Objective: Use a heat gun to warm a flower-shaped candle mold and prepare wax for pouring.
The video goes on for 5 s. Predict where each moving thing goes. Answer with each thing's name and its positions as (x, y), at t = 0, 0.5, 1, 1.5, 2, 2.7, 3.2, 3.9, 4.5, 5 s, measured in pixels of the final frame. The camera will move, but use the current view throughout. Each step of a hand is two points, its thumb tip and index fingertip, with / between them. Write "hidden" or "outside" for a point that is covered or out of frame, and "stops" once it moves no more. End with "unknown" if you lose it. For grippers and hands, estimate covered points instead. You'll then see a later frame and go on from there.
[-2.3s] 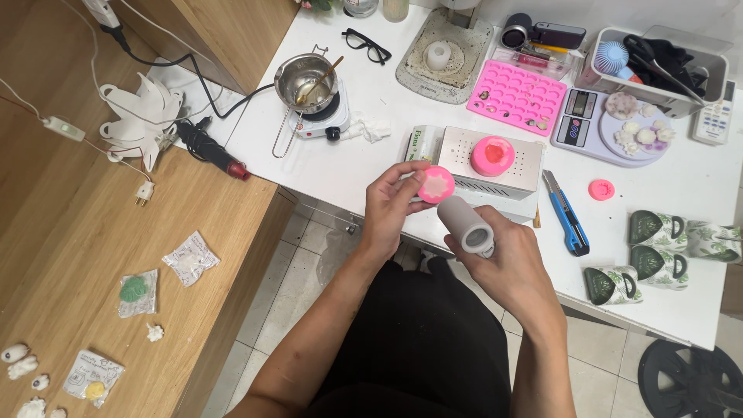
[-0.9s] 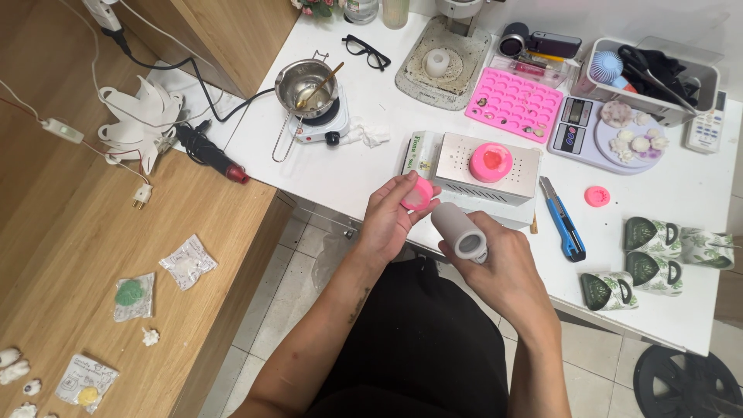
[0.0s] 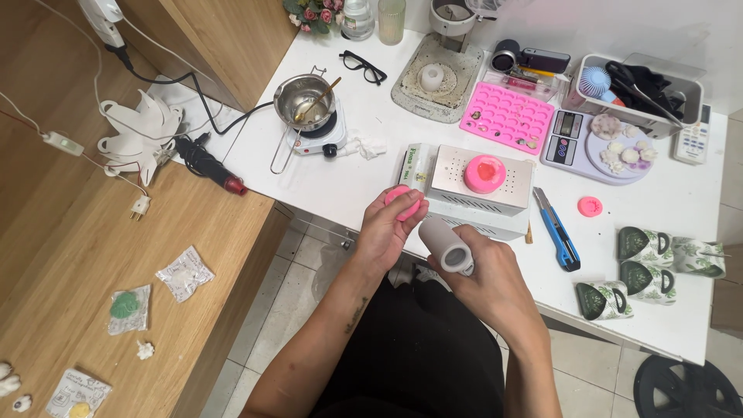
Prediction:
round pink flower mold with cream wax: (403, 202) (406, 201) (410, 198) (417, 197) (420, 197) (408, 188) (417, 192) (448, 210) (455, 220) (428, 202)
grey handheld heat gun: (446, 245) (442, 247) (443, 245) (445, 243) (445, 244) (446, 245) (454, 242) (512, 217) (520, 217) (477, 235)
left hand: (411, 195)/(412, 189) (388, 183)/(415, 182) (392, 182)/(418, 168) (399, 184)/(416, 164) (408, 193)/(415, 162) (418, 207)/(416, 168) (424, 207)/(420, 164) (433, 205)/(456, 183) (442, 209)/(466, 187) (419, 200)/(430, 170)
right hand: (432, 264)/(446, 242) (428, 266)/(442, 244) (427, 264)/(442, 244) (428, 263)/(442, 243) (429, 263)/(444, 240) (430, 264)/(444, 244) (435, 256)/(447, 238) (461, 225)/(477, 205) (474, 223)/(488, 204) (449, 245)/(458, 231)

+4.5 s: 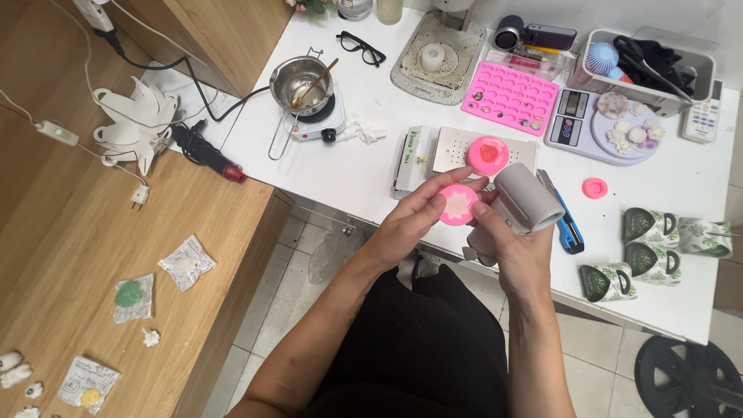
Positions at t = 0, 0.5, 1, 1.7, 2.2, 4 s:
round pink flower mold with cream wax: (457, 204) (430, 186) (418, 189) (414, 184) (431, 207) (453, 232)
grey handheld heat gun: (525, 201) (480, 219) (453, 226) (453, 224) (471, 200) (428, 204)
left hand: (444, 193)/(469, 170) (420, 184)/(431, 153) (404, 173)/(426, 171) (415, 184)/(425, 164) (440, 214)/(449, 187) (428, 247)/(452, 222)
right hand: (477, 207)/(492, 187) (450, 230)/(460, 215) (430, 241)/(443, 225) (430, 238)/(446, 223) (445, 204)/(459, 195) unknown

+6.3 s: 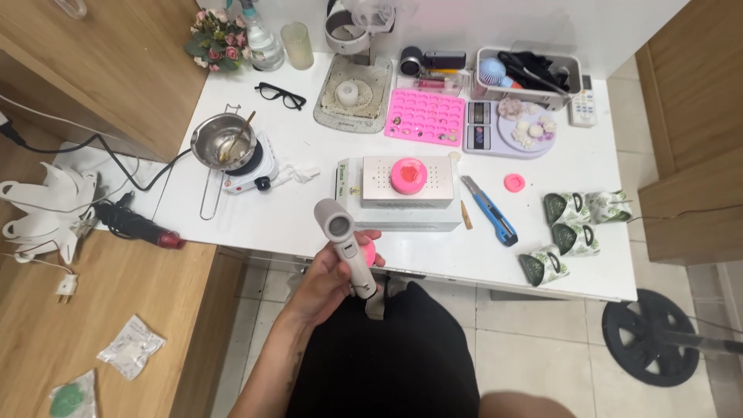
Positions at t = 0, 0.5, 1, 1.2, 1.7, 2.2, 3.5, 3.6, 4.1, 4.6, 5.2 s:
round pink flower mold with cream wax: (368, 253) (364, 254) (369, 254) (367, 247) (365, 229) (351, 216) (359, 222) (357, 223) (345, 229) stops
grey handheld heat gun: (340, 232) (336, 232) (343, 230) (348, 216) (424, 202) (403, 227) (473, 240) (474, 240) (480, 238) (480, 230) (481, 231)
left hand: (344, 265)/(368, 240) (340, 265)/(365, 240) (344, 269)/(374, 237) (355, 252)/(372, 226) (358, 226)/(372, 202) (317, 203)/(347, 188) (330, 207)/(357, 194) (330, 208)/(356, 195) (318, 214)/(346, 202) (315, 214)/(342, 202) (314, 217)/(341, 206)

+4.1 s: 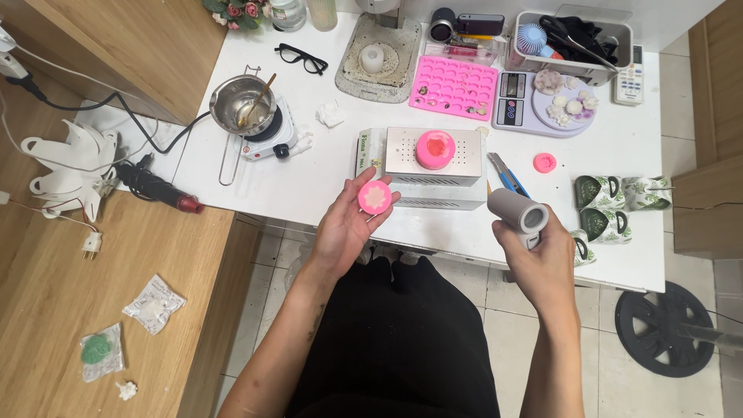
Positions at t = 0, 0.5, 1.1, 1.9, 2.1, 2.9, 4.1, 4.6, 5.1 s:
grey handheld heat gun: (519, 214) (521, 206) (522, 207) (543, 155) (554, 98) (498, 25) (506, 18) (507, 19) (497, 37)
right hand: (498, 224)/(512, 212) (500, 216)/(513, 207) (500, 217)/(514, 207) (532, 178)/(531, 155) (552, 127)/(549, 111) (504, 57)/(519, 37) (510, 49)/(521, 39) (513, 52)/(522, 35) (505, 63)/(513, 52)

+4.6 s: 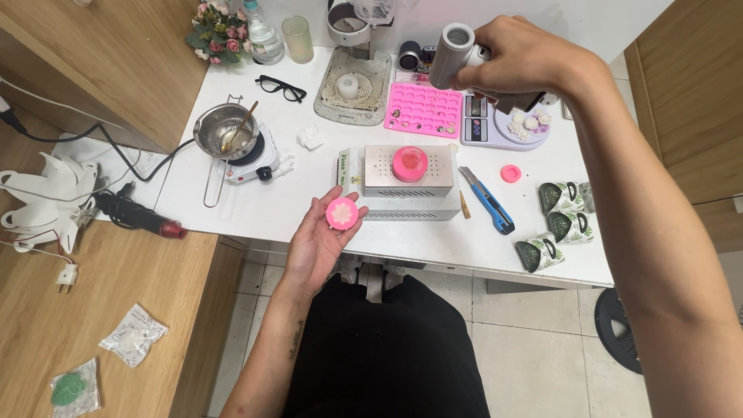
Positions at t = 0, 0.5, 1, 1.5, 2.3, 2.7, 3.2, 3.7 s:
grey handheld heat gun: (455, 55) (448, 69) (451, 72) (445, 132) (439, 164) (433, 171) (443, 169) (429, 193)
right hand: (462, 81)/(469, 67) (456, 91)/(463, 81) (455, 100)/(458, 86) (440, 154)/(449, 139) (430, 177)/(433, 168) (425, 186)/(431, 177) (435, 184)/(440, 176) (413, 205)/(425, 187)

